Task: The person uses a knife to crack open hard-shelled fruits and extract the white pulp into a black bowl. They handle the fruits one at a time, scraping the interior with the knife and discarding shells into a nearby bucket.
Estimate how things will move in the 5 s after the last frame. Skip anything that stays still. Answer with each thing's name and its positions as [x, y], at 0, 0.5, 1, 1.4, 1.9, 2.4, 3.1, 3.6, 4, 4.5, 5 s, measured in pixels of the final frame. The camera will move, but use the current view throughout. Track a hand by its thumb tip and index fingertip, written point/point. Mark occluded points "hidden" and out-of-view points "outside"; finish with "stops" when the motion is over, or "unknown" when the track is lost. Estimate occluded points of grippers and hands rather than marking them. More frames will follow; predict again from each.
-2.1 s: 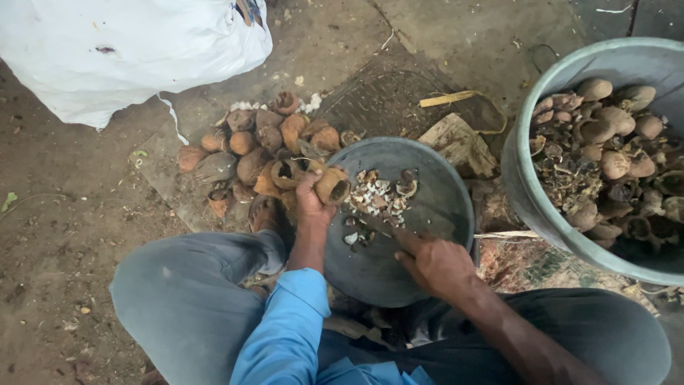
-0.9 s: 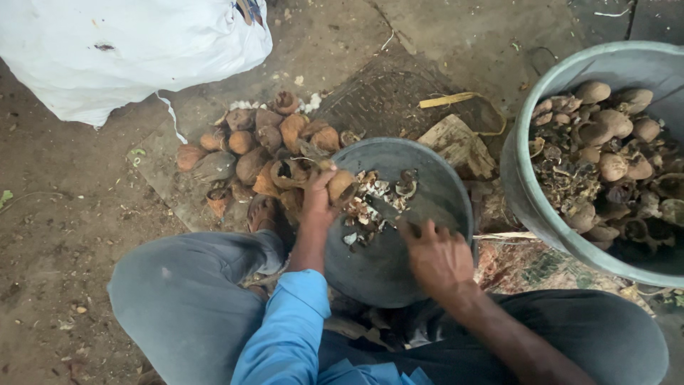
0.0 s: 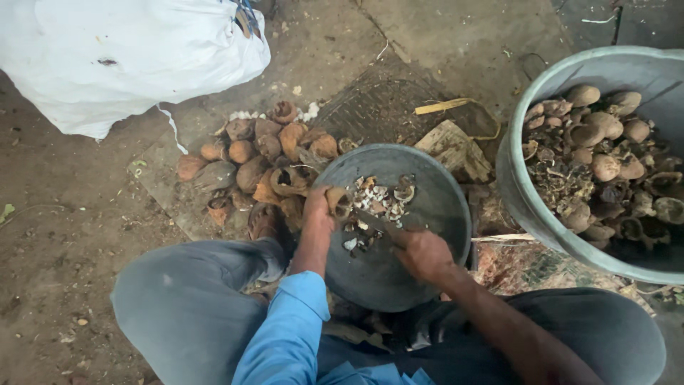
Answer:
knife: [378, 225] [377, 216] [384, 211] [378, 222] [380, 233] [371, 222] [378, 218] [379, 230] [377, 221] [382, 213] [377, 219]
small brown coconut shell: [339, 202] [330, 196] [333, 192] [337, 201] [343, 206] [335, 192] [337, 193] [345, 194] [334, 188] [333, 187] [339, 192]
left hand: [330, 181]/[338, 184] [321, 176]/[327, 177] [323, 174]/[327, 174] [329, 181]/[333, 182] [337, 185]/[345, 188] [319, 174]/[329, 172] [329, 175]/[336, 175] [331, 175]/[334, 175] [318, 173]/[330, 170] [319, 169]/[329, 171] [327, 176]/[332, 171]
right hand: [394, 251]/[386, 222] [394, 242]/[394, 225] [413, 229]/[395, 217] [402, 249]/[398, 233] [398, 255]/[394, 236] [382, 243]/[383, 219] [399, 243]/[396, 222] [384, 251]/[382, 232] [387, 244]/[388, 217] [398, 242]/[393, 215] [401, 243]/[389, 215]

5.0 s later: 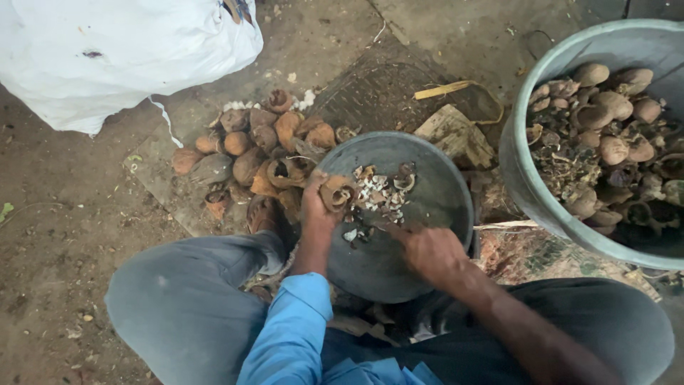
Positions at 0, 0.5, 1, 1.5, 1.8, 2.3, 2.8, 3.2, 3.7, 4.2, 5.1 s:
knife: [379, 224] [384, 224] [392, 220] [379, 227] [377, 230] [374, 233] [394, 207] [388, 220] [383, 225] [376, 236] [400, 229]
small brown coconut shell: [338, 194] [349, 190] [330, 181] [340, 188] [345, 188] [328, 188] [346, 188] [341, 191] [332, 191] [345, 191] [358, 186]
left hand: [324, 177]/[329, 171] [326, 177]/[342, 173] [310, 167]/[329, 162] [323, 171]/[335, 169] [331, 173]/[343, 173] [305, 174]/[317, 170] [328, 170]/[341, 167] [324, 172]/[340, 169] [321, 173]/[323, 173] [331, 174]/[332, 173] [343, 171]/[347, 170]
right hand: [407, 249]/[392, 219] [396, 248]/[393, 230] [410, 249]/[404, 218] [391, 253]/[388, 222] [384, 256]/[384, 237] [386, 256]/[383, 233] [406, 240]/[401, 211] [408, 251]/[400, 222] [404, 254]/[400, 229] [386, 263]/[387, 236] [406, 250]/[400, 226]

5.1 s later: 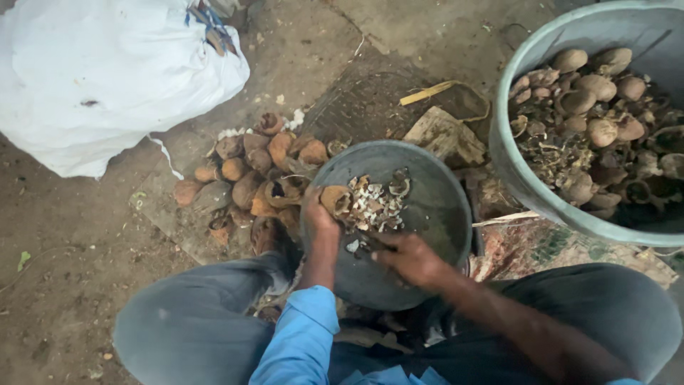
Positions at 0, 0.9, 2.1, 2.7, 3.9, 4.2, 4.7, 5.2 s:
knife: [369, 237] [392, 221] [401, 220] [394, 218] [402, 238] [407, 239] [426, 217] [405, 223]
small brown coconut shell: [336, 200] [338, 201] [352, 193] [320, 192] [357, 197] [350, 193] [355, 177] [82, 236]
left hand: [319, 188]/[323, 186] [321, 181]/[335, 184] [360, 188]/[352, 183] [300, 178]/[308, 172] [339, 187]/[349, 179] [329, 186]/[341, 178] [349, 170]/[347, 161] [71, 214]/[78, 213]
right hand: [375, 257]/[371, 234] [399, 246]/[397, 221] [411, 238]/[406, 217] [406, 240]/[422, 234] [408, 261]/[405, 236] [407, 255]/[405, 238] [433, 233]/[439, 236] [421, 246]/[430, 245]

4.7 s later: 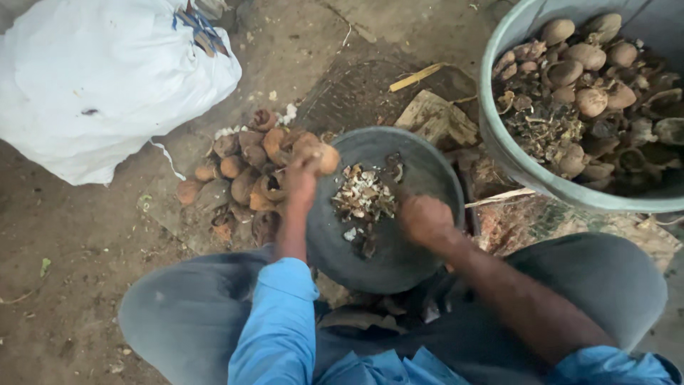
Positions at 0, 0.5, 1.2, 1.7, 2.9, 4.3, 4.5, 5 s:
knife: [397, 195] [378, 203] [350, 215] [354, 208] [363, 152] [370, 238] [365, 230] [366, 236]
small brown coconut shell: [322, 159] [57, 230] hidden hidden hidden hidden hidden hidden
orange coconut half with white flesh: [261, 196] [261, 196] [261, 196] [261, 196] [298, 164] [305, 188] [307, 187] [333, 192]
left hand: [314, 153]/[313, 144] [43, 209]/[52, 209] [112, 361]/[114, 369] [168, 187]/[164, 188] [301, 177]/[252, 155] [266, 185]/[283, 169] [269, 186]/[289, 169] [296, 177]/[316, 169]
right hand: [403, 210]/[411, 213] [393, 224]/[403, 223] [361, 232]/[372, 228] [361, 226]/[367, 221] [356, 180]/[361, 180] [386, 262]/[384, 235] [390, 260]/[387, 228] [385, 264]/[383, 235]

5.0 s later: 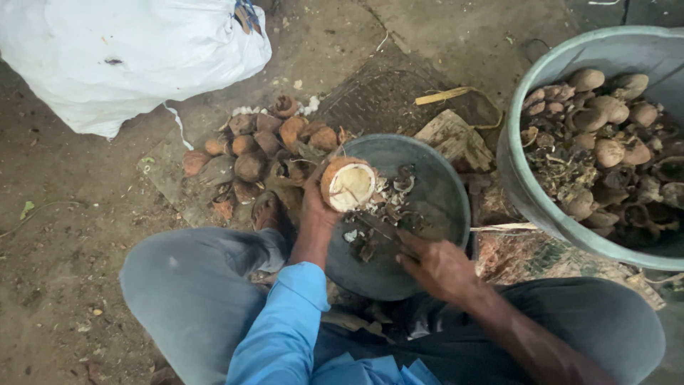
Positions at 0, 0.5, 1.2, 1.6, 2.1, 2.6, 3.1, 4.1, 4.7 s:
knife: [385, 230] [380, 225] [376, 223] [388, 223] [369, 210] [369, 210] [399, 203] [390, 196] [381, 228]
orange coconut half with white flesh: [348, 184] [344, 180] [340, 184] [347, 185] [336, 172] [341, 172] [338, 168] [342, 179] [325, 180]
left hand: [323, 160]/[343, 156] [316, 153]/[343, 157] [324, 158]/[336, 156] [323, 170]/[345, 161] [315, 161]/[333, 154] [319, 166]/[332, 160] [320, 158]/[341, 151] [319, 158]/[326, 155] [301, 166]/[326, 154]
right hand: [400, 260]/[401, 233] [399, 244]/[396, 224] [391, 244]/[390, 226] [408, 238]/[406, 230] [385, 232]/[379, 224] [381, 232]/[374, 237] [396, 223]/[391, 221] [406, 228]/[408, 204] [398, 252]/[395, 224]

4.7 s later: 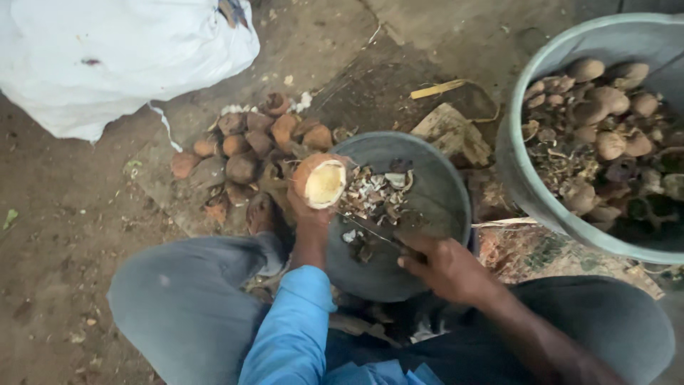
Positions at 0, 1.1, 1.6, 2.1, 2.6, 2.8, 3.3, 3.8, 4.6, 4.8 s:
knife: [383, 236] [376, 240] [381, 227] [373, 234] [375, 226] [378, 231] [374, 242] [373, 228] [388, 218] [384, 233]
orange coconut half with white flesh: [321, 181] [335, 184] [336, 177] [331, 184] [326, 175] [318, 179] [322, 188] [332, 182] [331, 178] [328, 185]
left hand: [295, 170]/[321, 156] [308, 167]/[323, 161] [311, 164]/[331, 158] [309, 167]/[326, 162] [298, 168]/[320, 153] [309, 165]/[324, 157] [290, 170]/[318, 159] [304, 167]/[321, 160] [294, 165]/[322, 153] [302, 169]/[320, 160]
right hand: [401, 262]/[397, 231] [398, 264]/[397, 240] [405, 245]/[401, 230] [392, 252]/[389, 245] [388, 245]/[384, 227] [397, 257]/[394, 236] [392, 268]/[393, 243] [386, 252]/[384, 226] [389, 237]/[396, 211] [397, 254]/[399, 233]

